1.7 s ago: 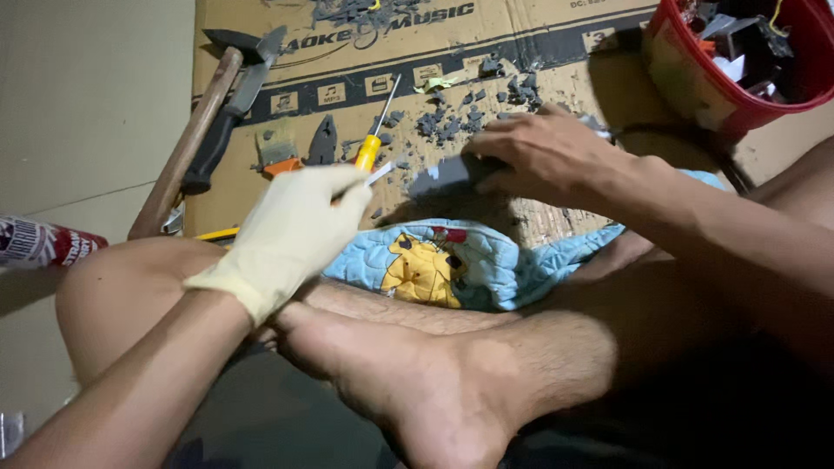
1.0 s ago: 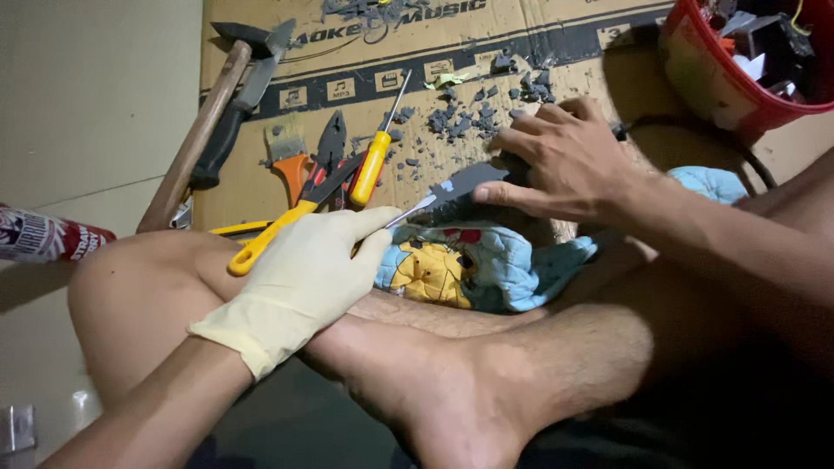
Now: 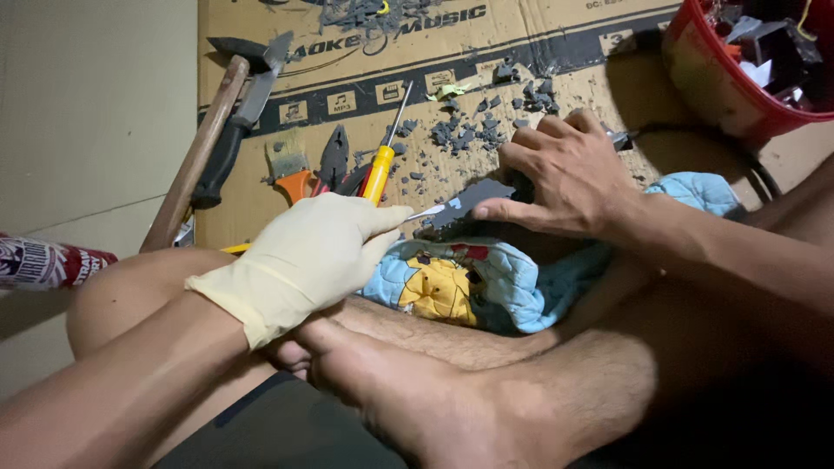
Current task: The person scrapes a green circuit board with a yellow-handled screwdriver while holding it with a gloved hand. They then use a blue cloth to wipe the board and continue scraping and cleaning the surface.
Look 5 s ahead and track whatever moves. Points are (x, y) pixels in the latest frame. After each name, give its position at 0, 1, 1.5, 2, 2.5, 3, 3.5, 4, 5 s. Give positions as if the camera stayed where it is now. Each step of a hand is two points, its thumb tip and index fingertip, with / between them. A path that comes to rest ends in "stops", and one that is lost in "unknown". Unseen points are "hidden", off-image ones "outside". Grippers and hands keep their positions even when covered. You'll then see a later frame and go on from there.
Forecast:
small yellow-handled flat screwdriver: (414, 216) (433, 223) (483, 195) (486, 212) (485, 221) (483, 218) (485, 215) (481, 214) (418, 199)
green circuit board in dark gray casing: (511, 189) (530, 158) (530, 143) (525, 148) (518, 151) (516, 153) (512, 153) (509, 151) (515, 154)
left hand: (394, 236)/(404, 231) (472, 230)/(451, 219) (493, 217)/(477, 219) (503, 217)/(481, 217) (465, 259)/(483, 234) (467, 256)/(484, 220) (476, 248)/(488, 219) (470, 243)/(484, 217) (426, 209)/(414, 254)
right hand: (479, 220)/(509, 174) (546, 174)/(585, 71) (529, 117)/(591, 80) (524, 96)/(566, 81) (535, 99)/(567, 81) (532, 102)/(563, 77) (525, 109)/(557, 74) (520, 107)/(562, 76) (531, 101)/(569, 79)

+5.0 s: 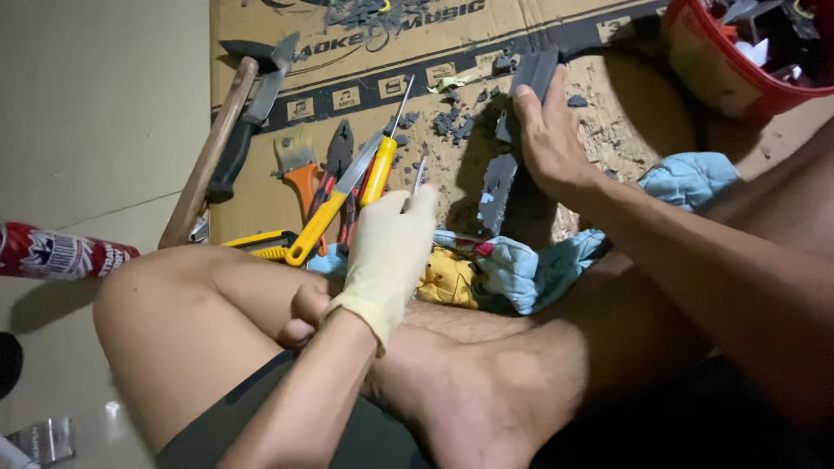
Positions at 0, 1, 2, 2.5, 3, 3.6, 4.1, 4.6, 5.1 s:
small yellow-handled flat screwdriver: (417, 182) (460, 212) (473, 208) (474, 203) (478, 230) (428, 224) (445, 219) (440, 217) (435, 216)
green circuit board in dark gray casing: (513, 141) (516, 143) (509, 141) (512, 143) (550, 155) (506, 154) (508, 156) (504, 151) (497, 153)
left hand: (425, 192)/(415, 236) (447, 237)/(464, 203) (456, 232)/(462, 252) (457, 227)/(478, 209) (468, 241)/(474, 225) (414, 241)/(426, 235) (424, 236)/(434, 246) (437, 234)/(442, 235) (424, 232)/(436, 235)
right hand: (527, 87)/(565, 65) (529, 89)/(564, 67) (520, 91)/(562, 66) (522, 92)/(560, 68) (550, 97)/(540, 127) (506, 125)/(544, 172) (485, 167)/(511, 83) (481, 165)/(511, 73) (491, 214)/(472, 131)

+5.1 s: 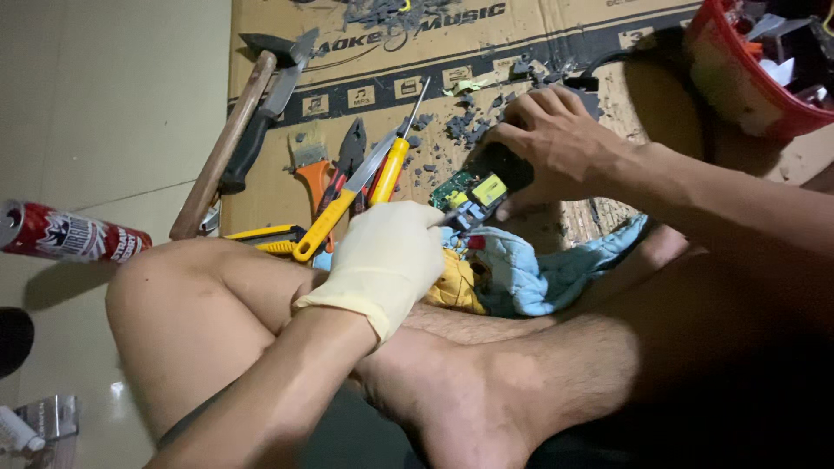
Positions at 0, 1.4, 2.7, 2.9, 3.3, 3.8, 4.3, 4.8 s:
small yellow-handled flat screwdriver: (444, 219) hidden (448, 208) (451, 202) (448, 196) (440, 203) (442, 201) hidden
green circuit board in dark gray casing: (511, 159) (518, 172) stops
left hand: (433, 234)/(445, 238) (449, 164)/(449, 188) (462, 226)/(455, 235) (430, 209)/(434, 226) (423, 198)/(437, 220) (403, 196)/(407, 209) (393, 210)/(399, 216) (401, 219)/(398, 225)
right hand: (500, 219)/(487, 135) (495, 221)/(516, 146) (502, 221)/(524, 150) stops

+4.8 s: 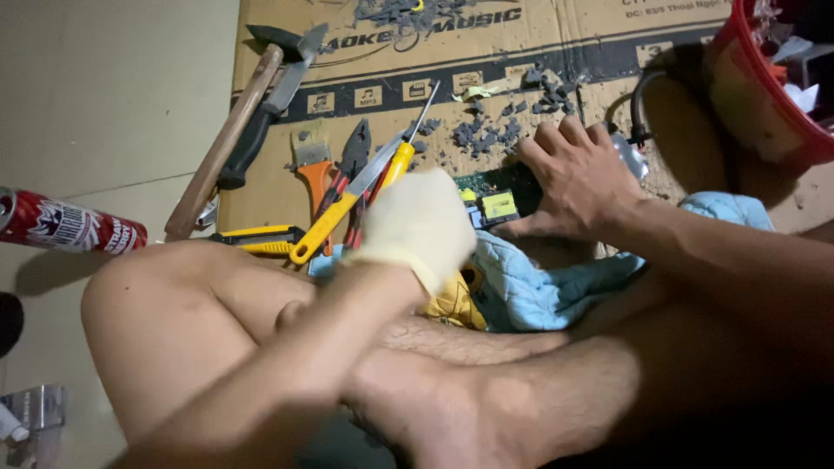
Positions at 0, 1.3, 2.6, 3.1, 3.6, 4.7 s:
left hand: (402, 223)/(399, 229) (437, 211)/(441, 225) (449, 231)/(451, 229) (439, 226)/(441, 229) (447, 228)/(451, 234) (464, 199)/(453, 208)

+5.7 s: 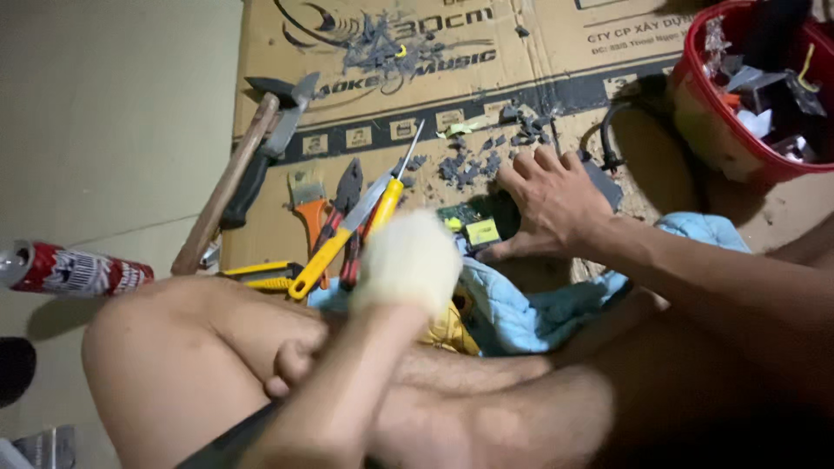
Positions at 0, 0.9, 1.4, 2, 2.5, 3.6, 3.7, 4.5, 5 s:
small yellow-handled flat screwdriver: hidden hidden (448, 252) (438, 232) (445, 232) hidden hidden hidden (454, 242)
left hand: (437, 242)/(432, 256) (432, 229)/(423, 235) (447, 266)/(452, 292) (426, 240)/(395, 247) (442, 227)/(424, 242) (433, 239)/(420, 247) (441, 250)/(428, 263) (440, 240)/(423, 249) (455, 251)/(438, 271)

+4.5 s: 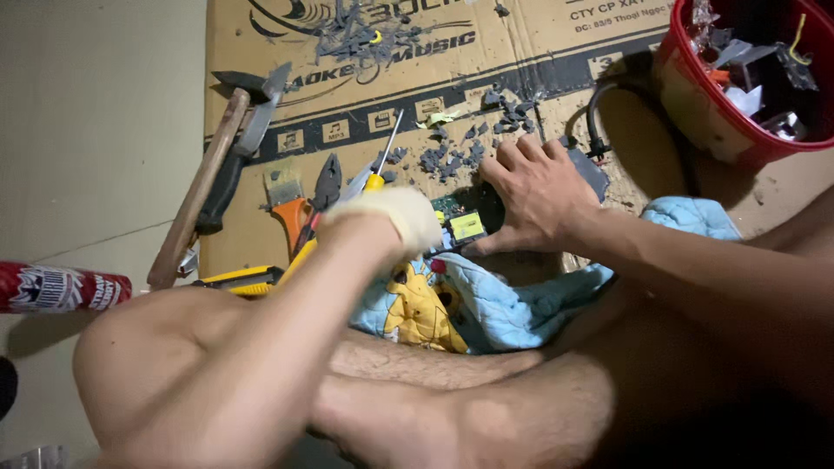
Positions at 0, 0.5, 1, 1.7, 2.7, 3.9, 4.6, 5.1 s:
small yellow-handled flat screwdriver: hidden (436, 237) (433, 253) (437, 233) (422, 245) (424, 245) stops
left hand: (421, 235)/(405, 245) (436, 246)/(421, 267) (443, 258)/(432, 276) (399, 244)/(390, 243) (425, 253)/(412, 275) (422, 259)/(417, 273) (430, 251)/(422, 275) (432, 256)/(431, 282)
right hand: (471, 250)/(494, 180) (469, 251)/(498, 179) (473, 250)/(500, 178) (469, 257)/(493, 183) (459, 248)/(487, 180) (483, 178)/(510, 181) (487, 181)/(509, 177) (480, 172)/(504, 172)

